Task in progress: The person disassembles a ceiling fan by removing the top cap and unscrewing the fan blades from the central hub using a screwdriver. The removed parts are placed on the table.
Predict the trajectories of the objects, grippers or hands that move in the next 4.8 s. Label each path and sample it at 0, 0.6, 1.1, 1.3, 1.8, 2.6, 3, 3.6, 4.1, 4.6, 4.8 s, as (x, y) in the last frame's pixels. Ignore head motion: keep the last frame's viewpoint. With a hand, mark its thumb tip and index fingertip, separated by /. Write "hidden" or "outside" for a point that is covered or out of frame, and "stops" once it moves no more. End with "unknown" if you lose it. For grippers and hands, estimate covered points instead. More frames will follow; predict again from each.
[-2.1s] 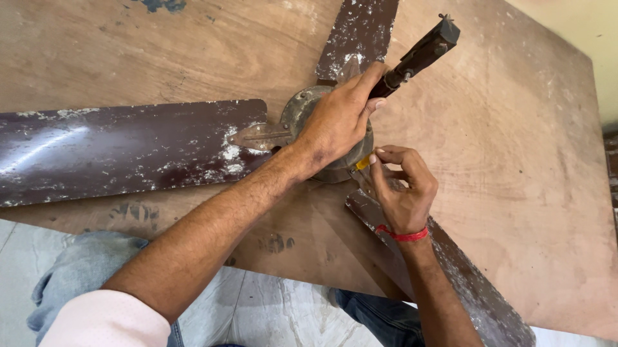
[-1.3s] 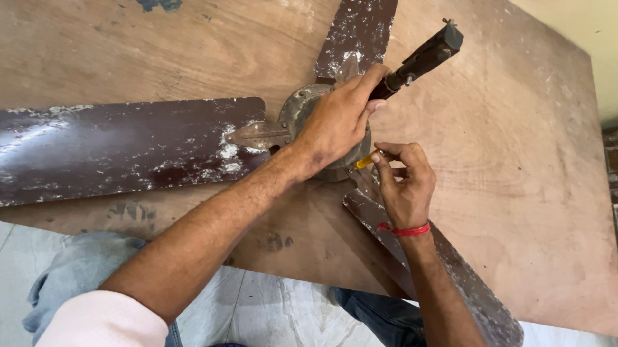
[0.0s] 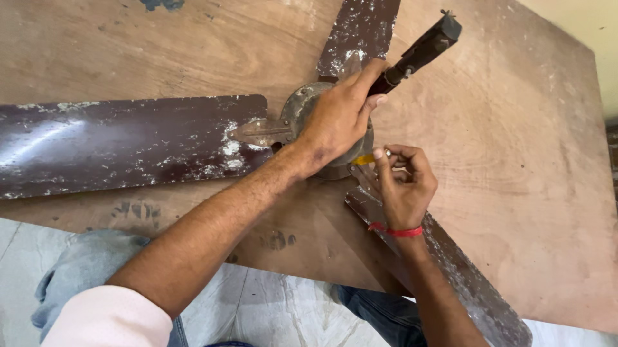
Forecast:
brown three-blade ceiling fan: (323, 131) (339, 164) (350, 166) (344, 168) (334, 175) (326, 173) (340, 191) (348, 193) (345, 190) (343, 189) (341, 187)
yellow screwdriver: (366, 159) (326, 198) (293, 229) (294, 223) (325, 209) (356, 182) (347, 183) (300, 199) (294, 205) stops
brown cone cap with pipe: (382, 85) (361, 131) (365, 130) (360, 134) (350, 142) (341, 139) (355, 156) (363, 161) (359, 158) stops
dark metal shackle clamp: (432, 44) (432, 44) (432, 44) (432, 44) (432, 44) (432, 44) (419, 61) (427, 62) (424, 59) (418, 57) (415, 52)
left hand: (384, 97)/(385, 60) (385, 97)/(384, 71) (382, 96)/(379, 65) (378, 96)/(377, 67) (378, 100)/(375, 70) (372, 99)/(364, 65) (413, 93)/(403, 54) (408, 87)/(389, 76) (402, 89)/(386, 75) (399, 84)/(377, 80) (397, 80)/(376, 68)
right hand: (379, 150)/(388, 149) (306, 225)/(311, 220) (302, 251)/(306, 243) (304, 256)/(310, 240) (328, 237)/(333, 210) (395, 187)/(387, 178) (383, 186)/(377, 177) (311, 229)/(312, 211) (302, 246)/(312, 215) (303, 242)/(315, 220) (304, 240)/(314, 221)

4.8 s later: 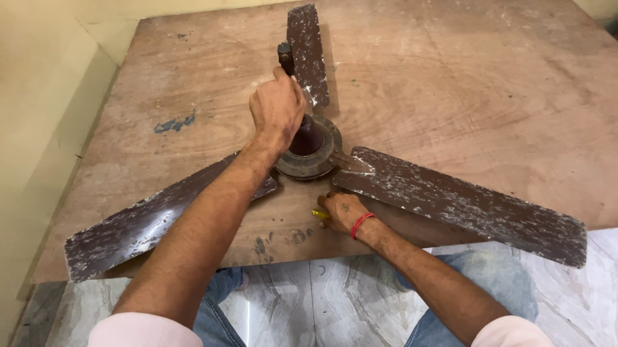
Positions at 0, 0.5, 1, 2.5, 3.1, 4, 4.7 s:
brown three-blade ceiling fan: (309, 163) (309, 159) (307, 156) (313, 146) stops
brown cone cap with pipe: (305, 137) (307, 138) (308, 135) (312, 120) stops
left hand: (293, 77)/(281, 79) (290, 74)/(282, 81) (289, 71)/(294, 87) (293, 99)/(291, 71) (297, 106)/(290, 73) (294, 102)/(294, 76) (296, 80)/(293, 76)
right hand: (322, 224)/(323, 206) (309, 201)/(309, 190) (313, 167)/(309, 158) (303, 93)/(302, 60) (302, 95)/(304, 58) (300, 98)/(303, 60) (297, 97)/(302, 60)

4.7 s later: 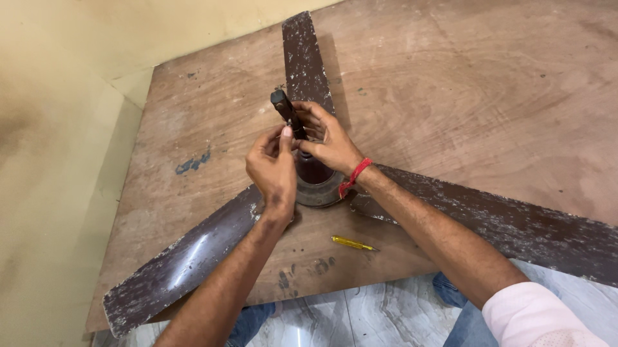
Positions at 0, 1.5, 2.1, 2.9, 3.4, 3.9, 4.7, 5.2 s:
dark metal shackle clamp: (283, 104) (283, 106) (283, 106) (282, 107) (284, 106) (283, 106) (290, 106) (294, 111)
left hand: (287, 130)/(285, 125) (287, 123)/(289, 129) (283, 122)/(300, 130) (285, 122)/(297, 130) (278, 135)/(290, 135) (271, 135)/(278, 126) (294, 128)/(283, 105) (293, 128)/(282, 110)
right hand: (293, 143)/(292, 104) (299, 146)/(292, 108) (299, 145)/(294, 106) (300, 144)/(292, 107) (295, 140)/(292, 106) (298, 135)/(293, 106) (305, 116)/(298, 104) (305, 115)/(296, 111)

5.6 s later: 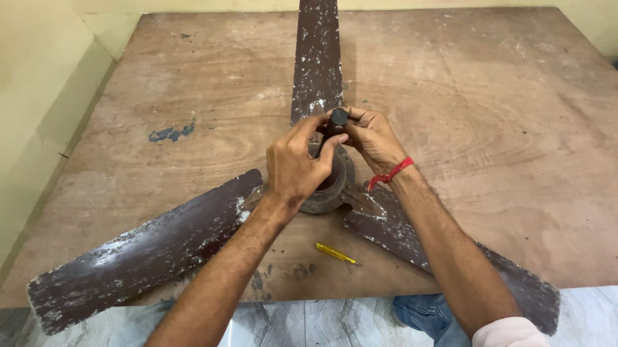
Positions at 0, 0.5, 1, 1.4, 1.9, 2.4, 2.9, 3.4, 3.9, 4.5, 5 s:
brown cone cap with pipe: (328, 173) (327, 145) (332, 140) (335, 140) (314, 164) stops
dark metal shackle clamp: (337, 121) (334, 123) (337, 121) (343, 123) (290, 120) (292, 236) (299, 260) (301, 276) (313, 266) (314, 270) (316, 270)
small metal bolt: hidden hidden hidden (344, 101) (328, 125) (312, 198) (316, 276) hidden hidden hidden hidden
left hand: (343, 135)/(327, 116) (339, 131)/(323, 127) (345, 132)/(326, 117) (351, 131)/(330, 111) (310, 125)/(310, 119) (304, 244)/(300, 247) (308, 269)/(294, 269) (302, 260)/(293, 272) (301, 252)/(299, 253) (295, 270)/(303, 264) (294, 267)/(301, 262)
right hand: (338, 120)/(329, 117) (337, 115)/(331, 108) (344, 110)/(342, 106) (350, 101)/(350, 101) (336, 113)/(331, 111) (314, 186)/(312, 182) (314, 268)/(313, 266) (308, 281)/(309, 261) (308, 276)/(313, 258) (313, 276)/(325, 260) (315, 277)/(327, 260)

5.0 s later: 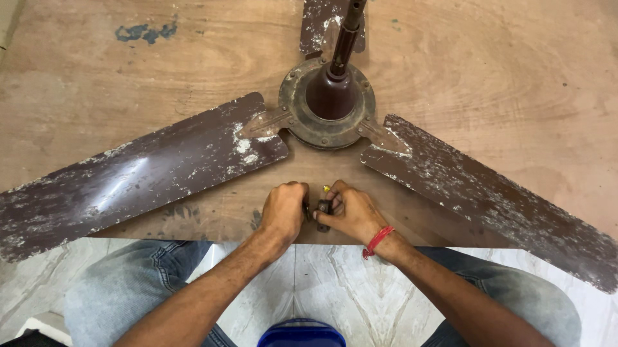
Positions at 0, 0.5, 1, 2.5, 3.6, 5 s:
yellow screwdriver: (327, 189) (327, 189) (327, 189) (341, 200) (343, 199) (358, 174)
brown cone cap with pipe: (334, 85) (334, 85) (334, 85) (340, 86) hidden (183, 83)
left hand: (295, 205)/(303, 200) (299, 205)/(306, 195) (309, 215)/(306, 203) (338, 88)/(322, 57) unknown
right hand: (317, 217)/(331, 199) (317, 217)/(328, 201) (319, 217)/(327, 197) (356, 211)/(353, 196) (362, 211)/(354, 193) (367, 187)/(355, 152)

